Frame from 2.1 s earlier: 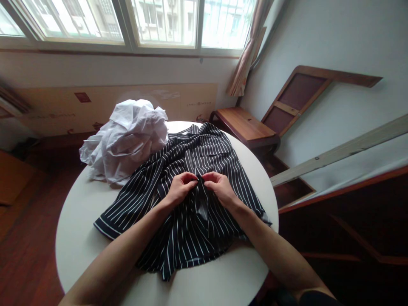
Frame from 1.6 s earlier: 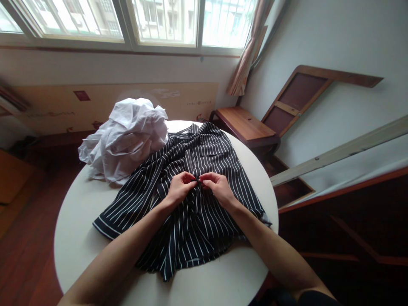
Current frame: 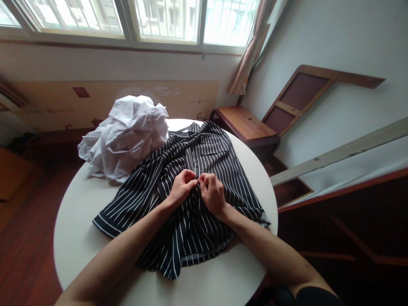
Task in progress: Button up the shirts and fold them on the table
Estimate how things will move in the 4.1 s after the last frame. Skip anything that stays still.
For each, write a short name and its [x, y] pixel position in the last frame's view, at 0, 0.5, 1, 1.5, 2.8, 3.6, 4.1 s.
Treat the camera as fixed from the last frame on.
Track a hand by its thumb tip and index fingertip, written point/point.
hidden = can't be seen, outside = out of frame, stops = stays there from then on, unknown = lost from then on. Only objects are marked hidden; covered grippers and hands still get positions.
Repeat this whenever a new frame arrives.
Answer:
black shirt with white stripes: [192, 190] [192, 190] [192, 188] [193, 186] [192, 177] stops
left hand: [198, 182]/[195, 177] [196, 183]/[195, 181] [197, 181]/[198, 181] [195, 186]/[195, 172] [187, 205]/[192, 203] [204, 205]/[194, 201] [199, 200]/[192, 188]
right hand: [203, 181]/[203, 183] [201, 179]/[206, 178] [202, 178]/[209, 176] [208, 170]/[210, 160] [216, 205]/[213, 206] [207, 199]/[212, 199] [212, 189]/[209, 189]

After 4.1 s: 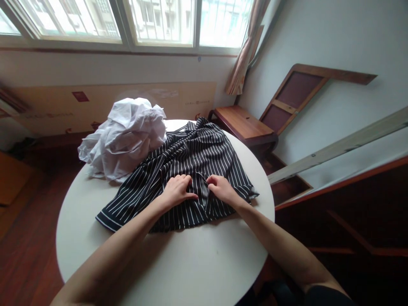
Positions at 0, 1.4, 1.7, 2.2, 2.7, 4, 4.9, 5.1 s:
black shirt with white stripes: [190, 173] [189, 173] [189, 173] [190, 173] [190, 173] [191, 172] [193, 195] [192, 199]
left hand: [197, 197]/[190, 186] [197, 184]/[197, 186] [199, 186]/[198, 189] [200, 185]/[199, 190] [199, 186]/[200, 191] [198, 189]/[196, 186] [164, 281]/[172, 273] [159, 177]/[157, 171]
right hand: [210, 186]/[207, 186] [206, 182]/[206, 179] [204, 186]/[203, 181] [207, 184]/[203, 182] [203, 186]/[203, 183] [208, 191]/[209, 182] [256, 268]/[239, 257] [225, 181]/[219, 173]

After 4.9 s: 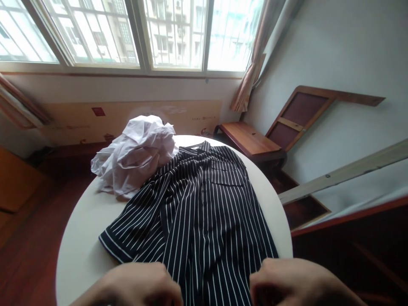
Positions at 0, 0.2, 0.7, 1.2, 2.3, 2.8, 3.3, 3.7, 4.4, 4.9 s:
black shirt with white stripes: [201, 217] [200, 221] [199, 219] [198, 220] [197, 209] [199, 214] [200, 216] [197, 218] [193, 218] [186, 220]
left hand: outside [168, 195]/[165, 189] [147, 163]/[147, 164] [140, 164]/[130, 162] [181, 165]/[180, 155] [189, 223]/[195, 199] [188, 223]/[194, 199] [172, 225]/[177, 201] [117, 178]/[120, 175] [120, 172]/[126, 162]
right hand: outside/[255, 300] [235, 203]/[228, 195] [221, 215]/[214, 195] [224, 166]/[225, 161] [241, 158]/[238, 154] [229, 165]/[229, 162] [245, 170]/[240, 169] [223, 226]/[213, 201] outside outside

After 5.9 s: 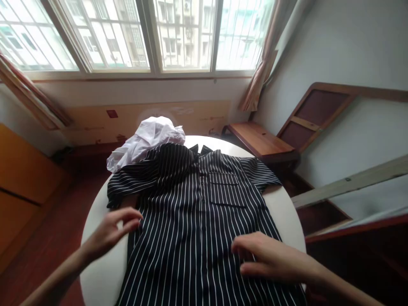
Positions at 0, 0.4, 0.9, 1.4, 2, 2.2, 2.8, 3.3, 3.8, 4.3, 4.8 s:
black shirt with white stripes: [200, 228] [199, 226] [201, 222] [201, 225] [201, 220] [201, 221] [202, 221] [201, 219] [201, 213] stops
left hand: [134, 223]/[135, 220] [126, 181]/[123, 179] [148, 162]/[145, 159] [147, 169]/[158, 171] [152, 147]/[150, 145] [154, 147]/[154, 146] [154, 163]/[166, 163] [148, 140]/[147, 141] [174, 146]/[171, 140] [175, 148]/[172, 146] [197, 160]/[198, 150]
right hand: [243, 275]/[235, 261] [170, 204]/[168, 197] [123, 191]/[127, 179] [134, 210]/[137, 192] [172, 203]/[171, 199] [179, 205]/[178, 197] [176, 190]/[178, 187] [170, 189]/[173, 187] [215, 155]/[219, 151] [228, 155]/[227, 153] [210, 158]/[209, 150]

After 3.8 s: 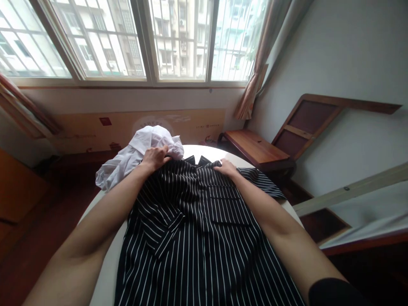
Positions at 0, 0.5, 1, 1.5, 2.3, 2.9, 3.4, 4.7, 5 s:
left hand: [171, 158]/[167, 152] [172, 160]/[169, 158] [196, 172]/[196, 161] [199, 173]/[194, 165] [196, 159]/[194, 152] [159, 151]/[159, 155] [148, 150]/[144, 152] [203, 203]/[206, 189] [204, 201]/[204, 185]
right hand: [214, 167]/[218, 162] [227, 167]/[227, 164] [209, 169]/[207, 161] [218, 158]/[222, 159] [218, 158]/[218, 154] [170, 226]/[167, 199] [165, 225]/[165, 202] [262, 173]/[260, 172] [249, 200]/[236, 191]

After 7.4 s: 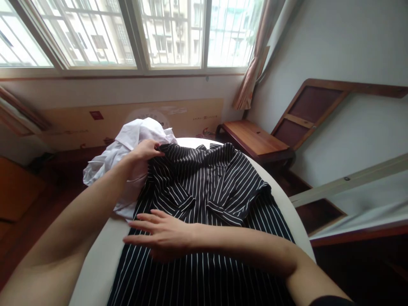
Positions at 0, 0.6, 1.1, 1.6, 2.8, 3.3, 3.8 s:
black shirt with white stripes: [203, 227] [205, 230] [213, 232] [221, 240] [215, 235] [218, 233] [214, 233]
left hand: [166, 154]/[161, 152] [157, 150]/[154, 145] [191, 146]/[193, 140] [181, 206]/[187, 190] outside/[208, 301] [194, 257]/[203, 222] [228, 166]/[233, 171]
right hand: [149, 254]/[126, 241] outside unknown

